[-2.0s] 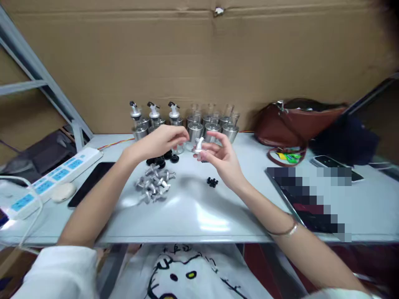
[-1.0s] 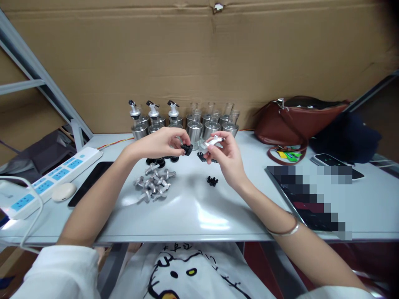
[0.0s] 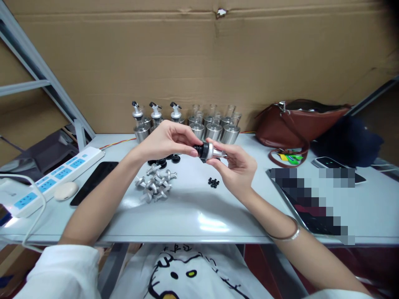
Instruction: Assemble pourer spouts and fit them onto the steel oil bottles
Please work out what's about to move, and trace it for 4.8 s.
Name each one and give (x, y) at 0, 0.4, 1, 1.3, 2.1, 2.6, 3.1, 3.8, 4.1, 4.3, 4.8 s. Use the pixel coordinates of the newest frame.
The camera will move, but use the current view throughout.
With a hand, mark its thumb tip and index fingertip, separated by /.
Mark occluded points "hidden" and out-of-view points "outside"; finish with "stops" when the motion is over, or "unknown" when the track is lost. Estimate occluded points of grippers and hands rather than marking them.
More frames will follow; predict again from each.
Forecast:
silver pourer spout: (213, 152) (212, 156) (205, 153) (202, 152) hidden hidden hidden hidden (198, 149) (201, 147) (202, 147)
black ribbed stopper: (202, 151) (203, 155) (202, 156) (200, 156) (198, 156) (198, 158) (198, 162) (199, 163) (197, 155) (200, 153) (200, 153)
left hand: (204, 158)/(199, 147) (206, 163)/(200, 153) (203, 149)/(200, 151) (198, 158)/(197, 151) (194, 160)/(191, 149) (194, 163)/(191, 150) (196, 170)/(194, 151) (198, 172)/(196, 152) (195, 163)/(193, 147) (194, 161)/(196, 147) (201, 160)/(200, 151)
right hand: (205, 162)/(211, 148) (205, 164)/(207, 153) (203, 153)/(200, 150) (202, 155)/(200, 150) (199, 160)/(198, 152) (199, 164)/(197, 154) (201, 170)/(203, 161) (200, 171)/(205, 165) (196, 163)/(200, 154) (198, 160)/(204, 152) (200, 159)/(209, 153)

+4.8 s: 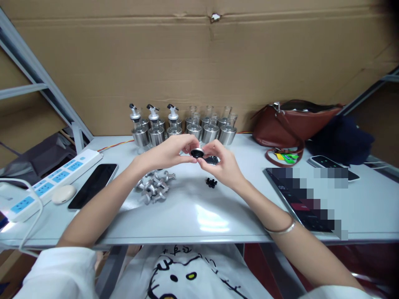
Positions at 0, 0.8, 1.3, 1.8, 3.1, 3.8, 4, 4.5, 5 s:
silver pourer spout: (198, 148) (195, 145) (195, 153) (194, 153) (206, 151) (210, 145) (208, 142) (207, 145) (220, 137)
black ribbed stopper: (197, 154) (194, 153) (190, 158) (188, 157) (199, 158) (205, 155) (205, 154) (202, 154) (216, 146)
black spout lever: hidden hidden (217, 159) (219, 159) (209, 145) (213, 137) (210, 133) (210, 136) (227, 132)
left hand: (198, 160)/(197, 152) (193, 157)/(200, 151) (188, 160)/(198, 159) (184, 157)/(196, 161) (194, 157)/(206, 160) (204, 159)/(213, 153) (205, 157)/(211, 150) (205, 158)/(208, 144) (197, 122)/(200, 105)
right hand: (197, 160)/(205, 154) (215, 140)/(213, 143) (220, 154)/(217, 153) (223, 156)/(220, 156) (210, 143)/(206, 142) (215, 141)/(215, 138) (202, 155)/(210, 136) (206, 153)/(211, 141) (219, 145)/(232, 142)

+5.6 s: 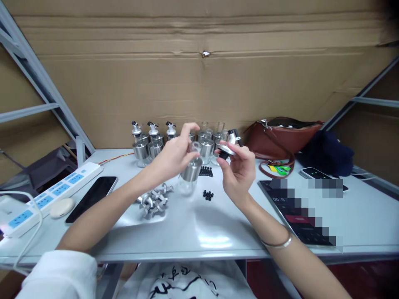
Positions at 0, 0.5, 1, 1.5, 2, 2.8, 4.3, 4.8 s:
silver pourer spout: (229, 145) (207, 154) (198, 163) (198, 167) (196, 171) (191, 124) (192, 128) (192, 128)
black ribbed stopper: (224, 155) (206, 165) (197, 172) (197, 177) hidden hidden hidden hidden
black spout lever: (234, 133) (212, 145) (200, 152) (202, 157) (199, 162) (190, 116) (193, 123) (193, 123)
steel and glass oil bottle: (191, 170) (193, 195) (192, 198) (192, 200) (191, 200) (190, 148) stops
left hand: (196, 152)/(199, 131) (203, 186)/(198, 153) (200, 185)/(196, 165) (199, 189)/(192, 174) (202, 189)/(194, 182) (193, 136)/(189, 128) (190, 153)/(190, 143) (171, 184)/(174, 183)
right hand: (218, 159)/(228, 146) (209, 175)/(210, 151) (200, 179)/(197, 160) (199, 182)/(197, 168) (199, 182)/(193, 175) (227, 164)/(224, 152) (208, 164)/(205, 159) (202, 168)/(200, 173)

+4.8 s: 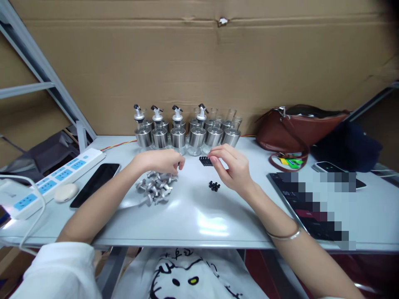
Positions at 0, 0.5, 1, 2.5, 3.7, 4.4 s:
silver pourer spout: hidden (171, 178) (190, 169) (197, 163) (207, 157) (207, 187)
left hand: (176, 173)/(179, 172) (174, 179)/(183, 175) (194, 169)/(202, 161) (199, 176)/(199, 161) (204, 175)/(217, 167) (207, 201)/(214, 196)
right hand: (212, 158)/(209, 163) (212, 159)/(208, 163) (210, 163)/(204, 164) (207, 162)/(206, 158) (210, 155)/(210, 160) (212, 174)/(210, 179)

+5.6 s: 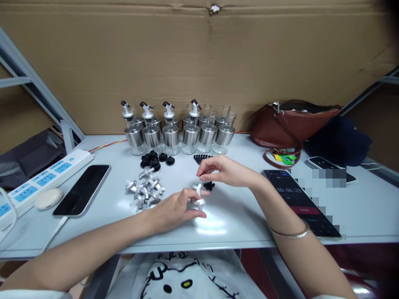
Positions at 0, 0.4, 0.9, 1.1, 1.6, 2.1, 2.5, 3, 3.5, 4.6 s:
silver pourer spout: (199, 196) (198, 194) (196, 196) (195, 198) (194, 201) (196, 205) (196, 205) (197, 193) (201, 171) (198, 172)
small black spout cap: hidden (201, 181) (198, 185) (198, 186) (202, 190) (204, 194) (204, 193) (209, 184) (214, 165) (211, 172)
black ribbed stopper: hidden hidden hidden hidden hidden hidden hidden hidden (145, 156) (187, 175)
left hand: (203, 215)/(199, 201) (200, 210)/(204, 199) (199, 211)/(201, 203) (199, 212)/(200, 204) (196, 214)/(201, 207) (198, 218)/(202, 210) (199, 220)/(204, 209) (190, 200)/(188, 185) (148, 157)/(149, 155) (186, 174)/(181, 173)
right hand: (201, 178)/(200, 179) (203, 186)/(205, 182) (200, 191)/(203, 188) (200, 194)/(203, 188) (204, 192)/(186, 187) (205, 194)/(192, 198) (205, 194)/(194, 199) (212, 184)/(197, 185) (216, 166)/(204, 164) (210, 174)/(203, 170)

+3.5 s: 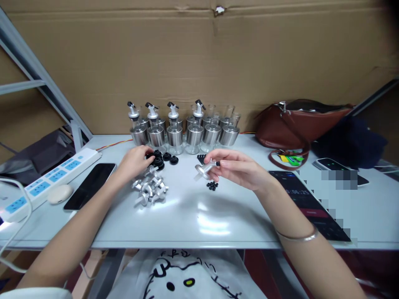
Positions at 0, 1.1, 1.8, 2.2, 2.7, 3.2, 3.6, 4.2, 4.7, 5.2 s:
silver pourer spout: (204, 169) (201, 170) (200, 175) (200, 177) (197, 179) (196, 177) (196, 172) (193, 177) (191, 181) (190, 179)
small black spout cap: (218, 164) (214, 171) hidden hidden hidden hidden hidden hidden hidden hidden
black ribbed stopper: (150, 155) (190, 173) (191, 178) (191, 180) (189, 180) (190, 179) (192, 178) (191, 179) (189, 188) (189, 185)
left hand: (152, 156)/(153, 154) (189, 172)/(185, 171) (195, 190)/(184, 179) (193, 191)/(185, 182) (192, 190)/(184, 182) (194, 185)/(183, 180) (195, 188)/(188, 176) (191, 184)/(186, 170) (187, 194)/(175, 180) (188, 192)/(173, 182)
right hand: (219, 165)/(208, 162) (213, 173)/(207, 169) (201, 179)/(207, 173) (201, 181)/(207, 175) (198, 184)/(204, 178) (196, 176)/(198, 176) (191, 182)/(189, 175) (193, 186)/(189, 177) (195, 195)/(193, 188) (196, 193)/(191, 186)

